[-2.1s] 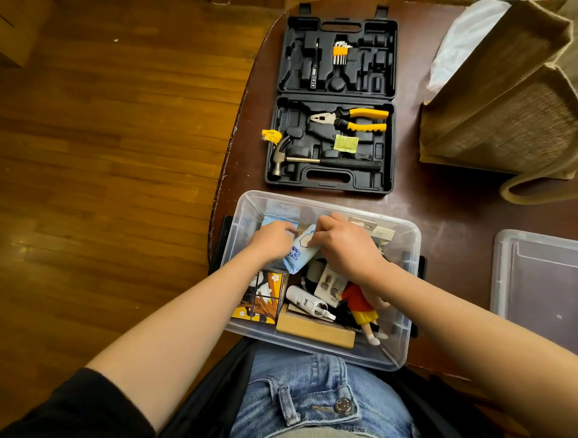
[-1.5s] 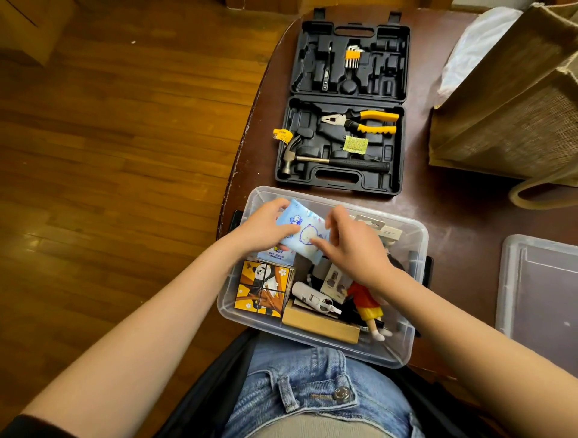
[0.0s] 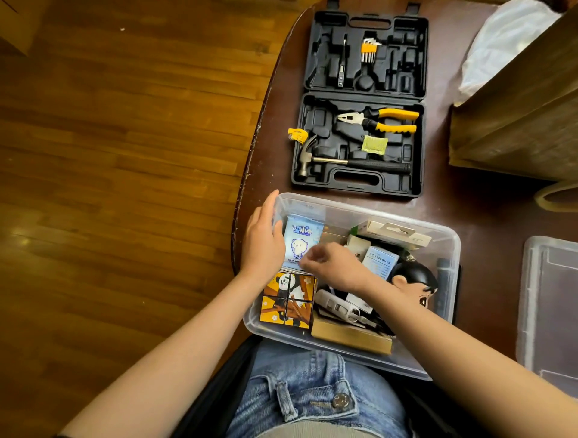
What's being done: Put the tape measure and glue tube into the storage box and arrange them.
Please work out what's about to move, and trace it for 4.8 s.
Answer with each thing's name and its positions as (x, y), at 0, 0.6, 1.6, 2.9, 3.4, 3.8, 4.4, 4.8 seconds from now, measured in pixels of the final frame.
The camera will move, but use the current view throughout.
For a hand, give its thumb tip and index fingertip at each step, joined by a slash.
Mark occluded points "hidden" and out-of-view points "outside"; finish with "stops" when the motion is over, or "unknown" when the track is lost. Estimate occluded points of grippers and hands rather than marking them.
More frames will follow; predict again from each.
light blue wipes packet: (302, 242) (300, 243) (314, 262) stops
black-haired cartoon boy doll: (413, 285) (413, 285) (423, 312) (312, 239) (308, 233) (310, 235) stops
small blue product box: (377, 268) (377, 268) (377, 268) (377, 268) (377, 268) (377, 268) (387, 286) (388, 284)
left hand: (277, 219)/(273, 188) (277, 219)/(272, 186) (384, 285)/(370, 275) (288, 213)/(297, 205) (313, 233)/(311, 206) (313, 232)/(310, 206) (379, 276)/(364, 271) (393, 280)/(379, 268)
right hand: (297, 260)/(302, 268) (299, 239)/(305, 233) (388, 288)/(393, 259) (295, 249)/(316, 228) (312, 242)/(304, 239) (321, 248)/(313, 238) (406, 255)/(398, 250) (405, 252)/(399, 248)

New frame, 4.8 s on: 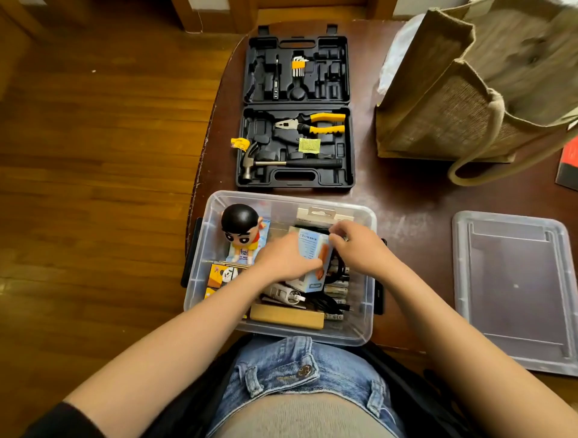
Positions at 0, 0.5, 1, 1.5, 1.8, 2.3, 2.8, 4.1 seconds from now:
small blue product box: (310, 259) (257, 236) (242, 231) (250, 226) (287, 244) (316, 238) (370, 217) (365, 221)
grey mini fan: (292, 238) (292, 238) (287, 240) (275, 249) stops
yellow tape measure: hidden hidden hidden hidden hidden (291, 264) (323, 256) hidden
left hand: (323, 259)/(312, 251) (254, 244)/(241, 209) (237, 234)/(222, 208) (248, 233)/(231, 200) (284, 256)/(278, 220) (291, 250)/(291, 224) (318, 260)/(320, 232) (337, 261)/(335, 260)
right hand: (331, 232)/(328, 230) (302, 243)/(315, 245) (272, 248)/(303, 240) (287, 258)/(280, 248) (300, 261)/(294, 220) (312, 246)/(324, 217) (368, 229)/(389, 202) (362, 234)/(372, 205)

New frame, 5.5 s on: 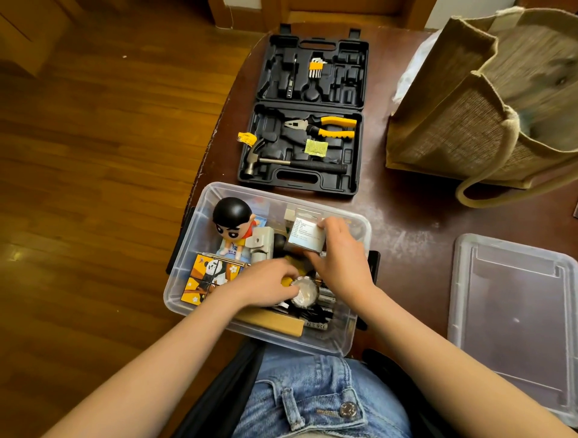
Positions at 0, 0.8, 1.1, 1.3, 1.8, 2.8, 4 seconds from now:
grey mini fan: (261, 245) (261, 245) (261, 245) (261, 245) (261, 245) (261, 245) (244, 240)
left hand: (301, 284)/(300, 278) (299, 281)/(307, 268) (299, 255)/(296, 258) (299, 237)/(287, 228) (300, 237)/(301, 231) (255, 225)/(259, 232) (234, 240)/(243, 241)
right hand: (309, 251)/(319, 230) (314, 255)/(316, 233) (317, 250)/(320, 225) (313, 272)/(317, 256) (319, 288)/(323, 263) (288, 288)/(308, 292) (253, 253)/(268, 255)

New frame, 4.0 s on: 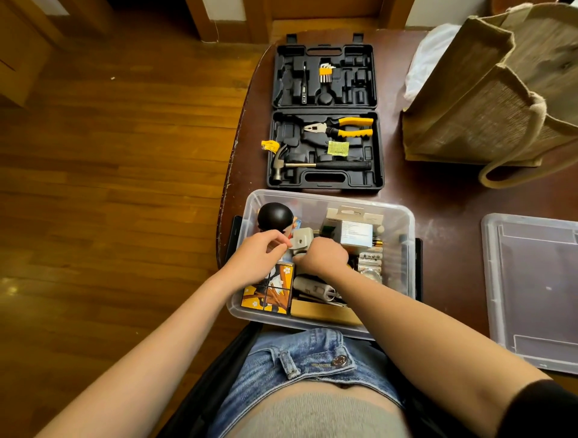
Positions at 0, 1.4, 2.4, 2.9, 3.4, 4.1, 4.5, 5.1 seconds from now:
grey mini fan: (301, 241) (273, 233) (306, 230) (316, 226) (318, 224) (311, 223) stops
black round-topped object: hidden hidden (367, 268) (368, 255) (376, 253) stops
left hand: (286, 243)/(294, 243) (288, 240)/(288, 218) (314, 227)/(310, 219) (307, 230)/(316, 220) (313, 233)/(313, 216) (308, 235)/(309, 231) (317, 215)/(316, 225) (316, 218)/(317, 227)
right hand: (297, 254)/(311, 255) (306, 262)/(305, 239) (375, 267)/(371, 261) (359, 259)/(374, 266) (353, 268)/(371, 278) (351, 258)/(354, 268) (350, 268)/(355, 277) (324, 285)/(354, 301)

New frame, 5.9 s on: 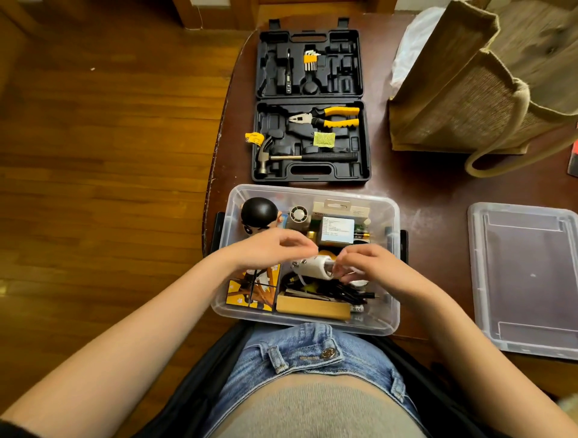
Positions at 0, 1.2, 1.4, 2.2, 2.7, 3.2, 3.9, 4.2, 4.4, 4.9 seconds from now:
white glue tube: (313, 267) (294, 273) (297, 263) (288, 240) (287, 236) (285, 236) (298, 239) (298, 236) (300, 233) (301, 232)
left hand: (317, 247)/(322, 246) (297, 265)/(301, 272) (288, 249)/(299, 262) (278, 244)/(278, 243) (290, 256)/(288, 231) (290, 258)/(288, 255) (288, 261)/(290, 233) (288, 257)/(289, 238) (287, 254)/(293, 233) (291, 252)/(292, 235)
right hand: (335, 259)/(332, 271) (304, 290)/(294, 258) (306, 272)/(307, 257) (307, 244)/(301, 243) (300, 238)/(297, 236) (298, 241)/(296, 243) (296, 265)/(297, 248) (295, 263)/(296, 245) (290, 259)/(292, 235) (297, 257)/(294, 236)

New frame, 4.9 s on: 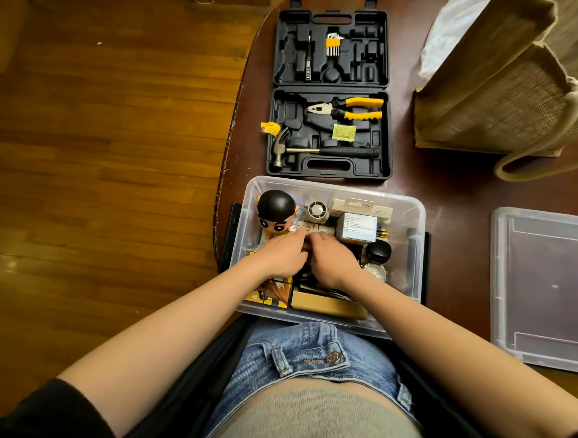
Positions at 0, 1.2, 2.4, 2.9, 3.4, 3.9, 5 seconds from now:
yellow tape measure: hidden (348, 265) (278, 238) (282, 238) (277, 241) (277, 243) (339, 258)
yellow utility knife: hidden hidden (309, 246) (304, 252) hidden hidden (376, 272)
left hand: (305, 252)/(307, 234) (320, 254)/(328, 243) (278, 232)/(276, 219) (281, 233)/(280, 219) (266, 232)/(270, 219) (267, 233)/(271, 220) (334, 251)/(336, 235)
right hand: (311, 257)/(309, 234) (347, 268)/(350, 259) (315, 263)/(326, 246) (313, 262)/(315, 249) (318, 247)/(313, 250) (309, 245)/(305, 253) (369, 251)/(369, 259)

